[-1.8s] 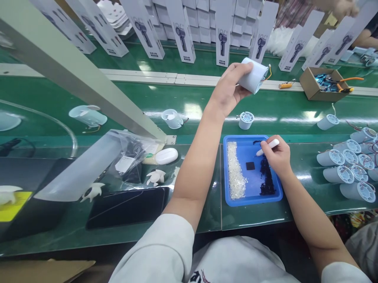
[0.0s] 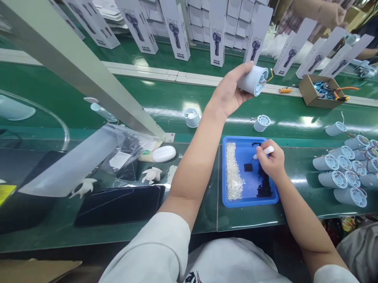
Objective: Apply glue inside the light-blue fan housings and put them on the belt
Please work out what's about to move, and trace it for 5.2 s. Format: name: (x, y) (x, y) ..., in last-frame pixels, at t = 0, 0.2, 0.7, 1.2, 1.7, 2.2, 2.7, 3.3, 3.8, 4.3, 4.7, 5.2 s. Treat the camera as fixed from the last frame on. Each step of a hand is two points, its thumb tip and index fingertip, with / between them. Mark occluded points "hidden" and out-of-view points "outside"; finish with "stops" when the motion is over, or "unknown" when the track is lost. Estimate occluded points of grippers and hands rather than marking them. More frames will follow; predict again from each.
white glue pen: (264, 153) (276, 149) (274, 148) (274, 149) (272, 149) (261, 155) (275, 145) (289, 137) (273, 133) (278, 137) (277, 134) (257, 150)
light-blue fan housing: (253, 80) (254, 80) (256, 82) (260, 84) (259, 85) (261, 89) (261, 105) (271, 113) (272, 114) (278, 119) (281, 111) (231, 113)
left hand: (251, 62)/(253, 68) (250, 63)/(255, 67) (254, 65)/(256, 69) (260, 65)/(260, 71) (253, 66)/(257, 72) (259, 71)/(261, 79) (263, 93)/(261, 98) (276, 100)/(267, 106) (278, 100)/(266, 108) (275, 97)/(266, 114) (298, 104)/(281, 105) (235, 126)/(234, 114)
right hand: (260, 146)/(265, 153) (269, 143)/(273, 152) (267, 142)/(272, 151) (267, 143)/(271, 152) (266, 144)/(270, 152) (255, 151)/(260, 157) (271, 144)/(272, 144) (292, 137)/(289, 134) (273, 137)/(267, 138) (283, 142)/(266, 141) (277, 140)/(269, 133) (254, 148)/(253, 151)

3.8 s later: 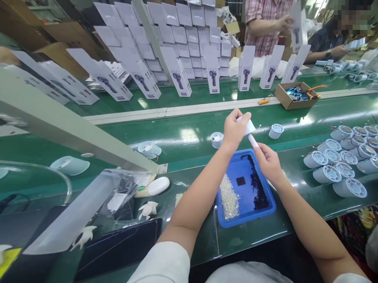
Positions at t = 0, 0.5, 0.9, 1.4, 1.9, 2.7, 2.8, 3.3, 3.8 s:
white glue pen: (253, 142) (257, 146) (257, 143) (242, 162) (240, 164) (257, 158) (256, 159) (255, 159) (250, 162)
light-blue fan housing: (247, 126) (253, 129) (253, 122) (215, 132) (224, 133) (254, 134) stops
light-blue fan housing: (217, 140) (217, 140) (217, 140) (217, 140) (229, 138) (217, 121) (218, 120) (218, 123) (216, 123)
left hand: (249, 114)/(239, 123) (245, 112)/(240, 128) (265, 114)/(251, 117) (222, 142)/(218, 131) (238, 137)/(236, 135) (233, 98)/(225, 108) stops
right hand: (254, 147)/(251, 148) (261, 149)/(249, 152) (256, 149)/(250, 143) (237, 161)/(239, 163) (236, 161)/(237, 164) (250, 155)/(255, 162) (249, 156)/(254, 162) (248, 155)/(253, 162) (243, 159)/(248, 165)

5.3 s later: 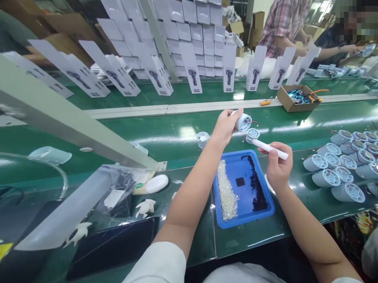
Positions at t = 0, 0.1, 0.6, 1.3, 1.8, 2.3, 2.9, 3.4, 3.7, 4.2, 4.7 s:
white glue pen: (269, 149) (271, 146) (269, 146) (271, 146) (258, 148) (262, 144) (240, 165) (241, 165) (244, 164) (254, 162) (248, 167)
light-blue fan housing: (243, 122) (245, 123) (250, 126) (251, 127) (257, 129) (256, 124) (242, 132) (231, 138) (224, 142) stops
light-blue fan housing: (203, 140) (203, 140) (203, 140) (203, 140) (203, 140) (203, 140) (231, 136) (243, 121) (239, 114) (233, 111) (227, 109)
left hand: (243, 107)/(237, 115) (245, 109)/(240, 118) (252, 114)/(244, 121) (253, 115)/(245, 122) (254, 113)/(243, 129) (264, 113)/(251, 115) (228, 143)/(230, 128) (246, 126)/(242, 124) (242, 114)/(238, 113) (239, 108)/(229, 110) (233, 99)/(225, 104)
right hand: (271, 150)/(271, 148) (271, 147)/(272, 145) (268, 147)/(269, 144) (270, 147)/(271, 144) (254, 153)/(250, 149) (258, 151)/(255, 143) (235, 164)/(237, 165) (234, 165)/(237, 167) (237, 164)/(241, 168) (247, 157)/(254, 166) (240, 164)/(248, 172)

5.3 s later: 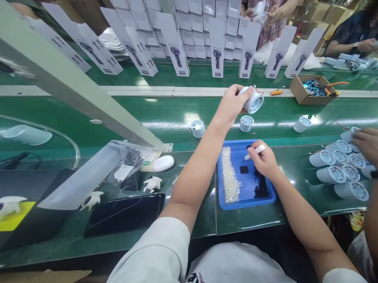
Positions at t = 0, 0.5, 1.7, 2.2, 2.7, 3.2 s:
white glue pen: (255, 152) (254, 153) (279, 134) (272, 135) (267, 137) (270, 136)
light-blue fan housing: (252, 100) (254, 101) (260, 111) (261, 111) (265, 118) (268, 115)
left hand: (252, 87)/(248, 93) (256, 86)/(252, 93) (264, 102)/(256, 107) (267, 102)/(258, 109) (257, 94)/(252, 114) (279, 104)/(265, 114)
right hand: (247, 147)/(251, 153) (245, 152)/(249, 156) (281, 136)/(280, 134) (270, 136)/(268, 133) (268, 141)/(256, 140) (270, 139)/(261, 135)

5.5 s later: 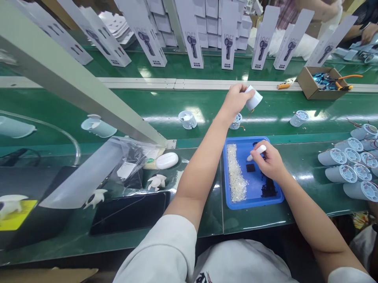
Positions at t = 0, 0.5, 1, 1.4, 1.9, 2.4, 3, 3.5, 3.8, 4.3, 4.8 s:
white glue pen: (257, 153) (269, 150) (262, 151) (271, 146) (288, 134) (285, 134) (274, 137) (284, 131) (264, 135) (261, 146) (255, 151)
light-blue fan housing: hidden (249, 95) (248, 93) (259, 99) (275, 106) (281, 109) (294, 114) (298, 107) (261, 105) (285, 119) (285, 119)
light-blue fan housing: (187, 119) (187, 119) (187, 119) (187, 119) (187, 119) (187, 119) (187, 119) (187, 119) (187, 119) (213, 117) (236, 114)
right hand: (250, 150)/(254, 153) (262, 145)/(270, 153) (255, 149)/(261, 155) (267, 146)/(268, 147) (288, 136)/(288, 132) (282, 135)/(281, 129) (272, 139)/(262, 141) (279, 135)/(269, 132) (269, 137)/(265, 131) (257, 145)/(259, 147) (252, 147)/(252, 149)

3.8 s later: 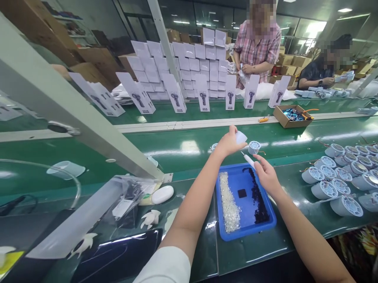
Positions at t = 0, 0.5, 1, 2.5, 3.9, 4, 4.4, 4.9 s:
white glue pen: (249, 160) (247, 171) (242, 175) (258, 171) (262, 156) stops
light-blue fan housing: (240, 138) (259, 147) stops
light-blue fan housing: (214, 148) (218, 147) (222, 146) (218, 123) (245, 139) (247, 139) (248, 141) (240, 135)
left hand: (246, 145)/(238, 135) (227, 158)/(228, 135) (228, 146)/(225, 140) (218, 109)/(217, 114) (245, 131)/(243, 135) (246, 131)/(244, 135) (249, 133)/(246, 136) (239, 127)/(237, 131)
right hand: (253, 162)/(251, 157) (243, 169)/(246, 172) (239, 172)/(240, 174) (251, 166)/(257, 173) (262, 157)/(262, 154) stops

